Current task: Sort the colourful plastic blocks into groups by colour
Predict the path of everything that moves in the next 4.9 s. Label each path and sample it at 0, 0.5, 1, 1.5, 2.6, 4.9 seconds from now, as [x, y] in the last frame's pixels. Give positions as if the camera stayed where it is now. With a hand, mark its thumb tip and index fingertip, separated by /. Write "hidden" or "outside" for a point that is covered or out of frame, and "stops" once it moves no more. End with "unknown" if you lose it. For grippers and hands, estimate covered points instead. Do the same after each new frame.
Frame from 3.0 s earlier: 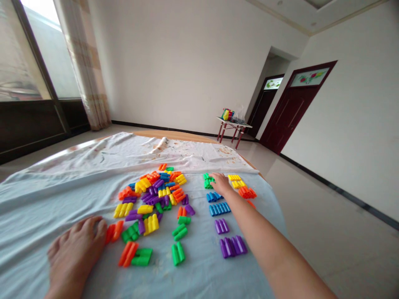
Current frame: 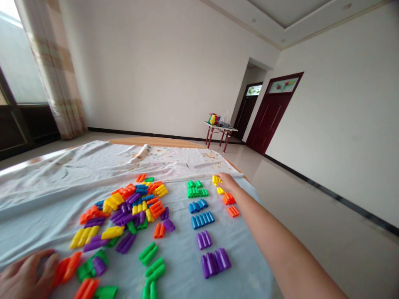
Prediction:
orange plastic block: [157, 209] [157, 209] [157, 209] [155, 212] [152, 244] [241, 211]
right hand: [219, 184]/[213, 177] [219, 186]/[215, 180] [210, 182]/[205, 176] [153, 219]/[153, 207] [154, 247]/[143, 239] [244, 216]/[237, 205]

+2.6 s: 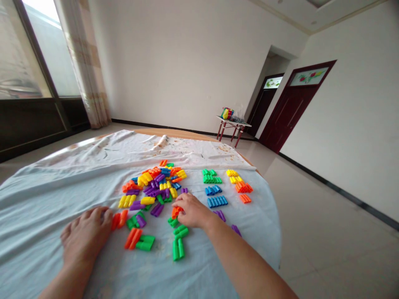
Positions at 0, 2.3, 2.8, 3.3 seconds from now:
orange plastic block: [177, 212] [252, 197] stops
right hand: [178, 214]/[170, 207] [255, 203]/[248, 193] [258, 201]/[250, 193] [230, 194]/[224, 189]

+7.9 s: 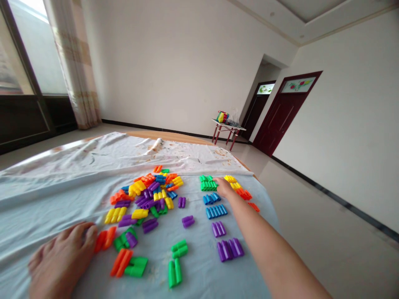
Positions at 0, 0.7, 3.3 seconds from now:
green plastic block: [180, 248] [181, 248] [175, 210]
green plastic block: [175, 272] [176, 269] [165, 230]
purple plastic block: [188, 221] [188, 221] [225, 223]
right hand: [221, 187]/[213, 180] [179, 286]/[168, 253] [234, 231]/[224, 219]

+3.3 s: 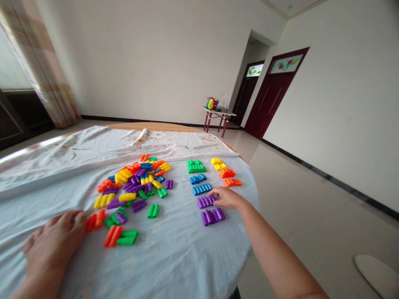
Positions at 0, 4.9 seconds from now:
green plastic block: [153, 211] [203, 168]
right hand: [216, 204]/[208, 195] [208, 172]/[200, 167]

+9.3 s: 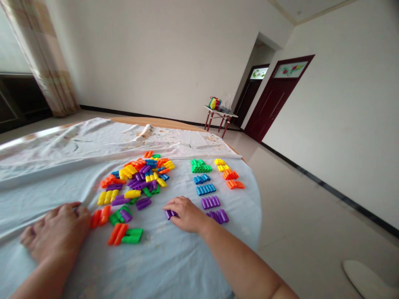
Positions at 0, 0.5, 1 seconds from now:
purple plastic block: [171, 213] [209, 200] [207, 201]
right hand: [172, 218]/[162, 210] [213, 206]/[206, 194] [209, 207]/[202, 195]

